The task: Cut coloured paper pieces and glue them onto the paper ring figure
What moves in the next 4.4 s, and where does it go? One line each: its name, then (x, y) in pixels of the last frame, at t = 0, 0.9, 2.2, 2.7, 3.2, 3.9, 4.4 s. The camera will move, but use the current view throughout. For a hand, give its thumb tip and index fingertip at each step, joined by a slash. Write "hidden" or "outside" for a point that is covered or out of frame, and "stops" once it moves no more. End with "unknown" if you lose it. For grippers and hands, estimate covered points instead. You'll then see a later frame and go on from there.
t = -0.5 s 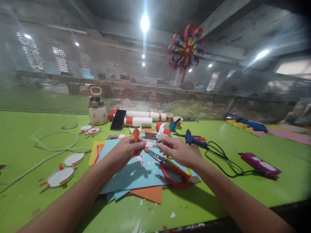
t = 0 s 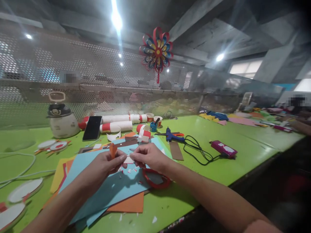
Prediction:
orange pointed paper strip: (113, 150) (104, 146) (98, 152) (103, 165) (117, 165) (99, 152) (102, 155)
small white paper piece: (129, 159) (122, 152) (119, 156) (128, 161) (140, 168) (117, 157) (119, 160)
blue hot glue gun: (173, 137) (175, 125) (151, 144) (153, 141) (144, 148) (147, 152) (145, 155)
left hand: (129, 156)/(125, 163) (121, 149)/(115, 156) (118, 154)/(113, 164) (125, 161)/(122, 169) (138, 168)/(137, 173) (116, 156)/(113, 163) (119, 159)/(116, 165)
right hand: (129, 154)/(134, 162) (172, 129)/(174, 126) (157, 150)/(150, 155) (155, 150)/(151, 150) (145, 162)/(142, 155) (150, 160)/(151, 167) (147, 162)/(152, 170)

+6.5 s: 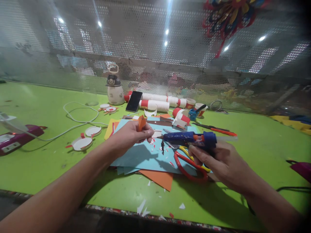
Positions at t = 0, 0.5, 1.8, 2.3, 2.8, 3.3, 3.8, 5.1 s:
orange pointed paper strip: (141, 122) (142, 123) (137, 119) (143, 125) (141, 123) (151, 133) (169, 132) (168, 149)
small white paper piece: (156, 135) (157, 136) (154, 131) (159, 137) (158, 136) hidden hidden (165, 153)
blue hot glue gun: (190, 139) (192, 137) (207, 125) (225, 125) (226, 128) (228, 133) stops
left hand: (156, 132)/(151, 137) (157, 133)/(152, 139) (153, 130)/(148, 135) (158, 136)/(151, 140) (158, 135)/(151, 140) (162, 145)/(156, 149) (162, 145)/(157, 149) (167, 150)/(164, 154)
right hand: (190, 149)/(196, 161) (191, 146)/(202, 164) (207, 132)/(209, 147) (221, 125)/(223, 122) (202, 123)/(200, 124) (153, 135)/(154, 132) (177, 127)/(176, 126) (170, 144)/(170, 144)

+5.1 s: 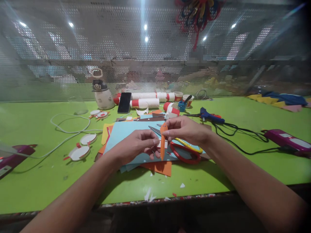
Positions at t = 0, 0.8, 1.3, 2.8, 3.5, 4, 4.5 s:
orange pointed paper strip: (163, 140) (162, 140) (161, 139) (160, 137) (161, 138) (156, 134) (155, 132)
small white paper piece: (160, 144) (164, 144) (164, 143) (157, 139) (158, 137) (159, 135) (158, 133)
left hand: (162, 141)/(160, 145) (162, 140)/(158, 143) (167, 143)/(158, 142) (164, 144)/(157, 143) (164, 141)/(159, 142) (160, 136)/(155, 139) (160, 135)/(153, 139)
right hand: (164, 135)/(163, 136) (162, 133)/(164, 134) (163, 134)/(164, 136) (160, 137)/(162, 140) (159, 136)/(163, 139) stops

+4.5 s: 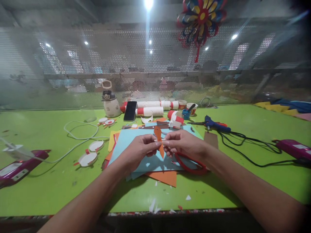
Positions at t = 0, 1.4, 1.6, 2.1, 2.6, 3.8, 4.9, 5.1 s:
orange pointed paper strip: (159, 140) (157, 141) (157, 141) (160, 144) (158, 143) (161, 140) (158, 147) (159, 142)
white paper disc with red tabs: (88, 159) (88, 159) (88, 159) (88, 159) (88, 159) (88, 159) (84, 158) (96, 151)
left hand: (164, 143)/(158, 147) (163, 142)/(158, 147) (162, 141)/(157, 146) (166, 146)/(159, 149) (162, 145)/(155, 148) (154, 139)/(154, 141) (77, 158)/(74, 161) (90, 153)/(87, 153)
right hand: (163, 143)/(165, 146) (156, 150)/(164, 154) (157, 151)/(164, 153) (162, 144)/(166, 149) (161, 143)/(161, 144) (164, 140)/(165, 144) (161, 145)/(163, 149) (163, 143)/(164, 146)

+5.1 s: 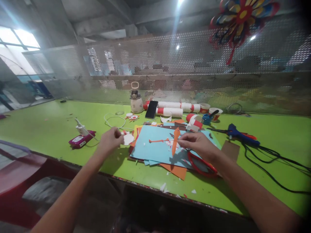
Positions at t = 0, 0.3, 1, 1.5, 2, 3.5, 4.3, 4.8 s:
orange pointed paper strip: (175, 141) (179, 137) (176, 141) (174, 144) (174, 144) (177, 148) (170, 138) (169, 142)
white paper disc with red tabs: (128, 138) (163, 139) (175, 145) (175, 146) (174, 146) (179, 152) (172, 143) (170, 144)
left hand: (123, 139)/(122, 139) (162, 136)/(160, 134) (173, 140)/(174, 140) (174, 142)/(175, 140) (174, 143)/(174, 140) (178, 148)/(175, 145) (171, 139)/(169, 137) unknown
right hand: (179, 142)/(179, 145) (182, 138)/(183, 140) (180, 141)/(178, 143) (179, 143)/(178, 146) (178, 142)/(178, 145) (180, 136)/(182, 141) (181, 131)/(182, 133) (130, 136)/(129, 137)

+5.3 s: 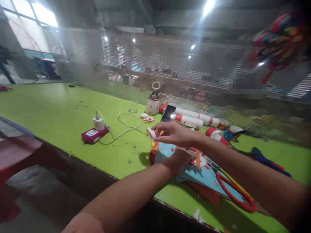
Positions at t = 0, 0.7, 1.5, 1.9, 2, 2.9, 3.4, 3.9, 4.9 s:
orange pointed paper strip: (198, 160) (198, 153) (199, 154) stops
white paper disc with red tabs: (196, 159) (199, 157) (201, 161) (199, 162) (199, 162) (202, 159) stops
white paper ring with red centre: (151, 134) (216, 154) (208, 155) (207, 159) (208, 160) (242, 157) (229, 156) (222, 156) (221, 158)
left hand: (198, 145)/(198, 145) (203, 153)/(197, 152) (203, 154)/(198, 155) (203, 157)/(199, 157) (203, 157)/(200, 157) (204, 154)/(199, 157) stops
right hand: (156, 139)/(158, 140) (228, 155)/(228, 154) (216, 159)/(211, 149) (208, 165)/(205, 149) (207, 165)/(204, 149) (258, 156)/(224, 144) (234, 160)/(222, 143) (223, 163)/(220, 146) (216, 164)/(221, 149)

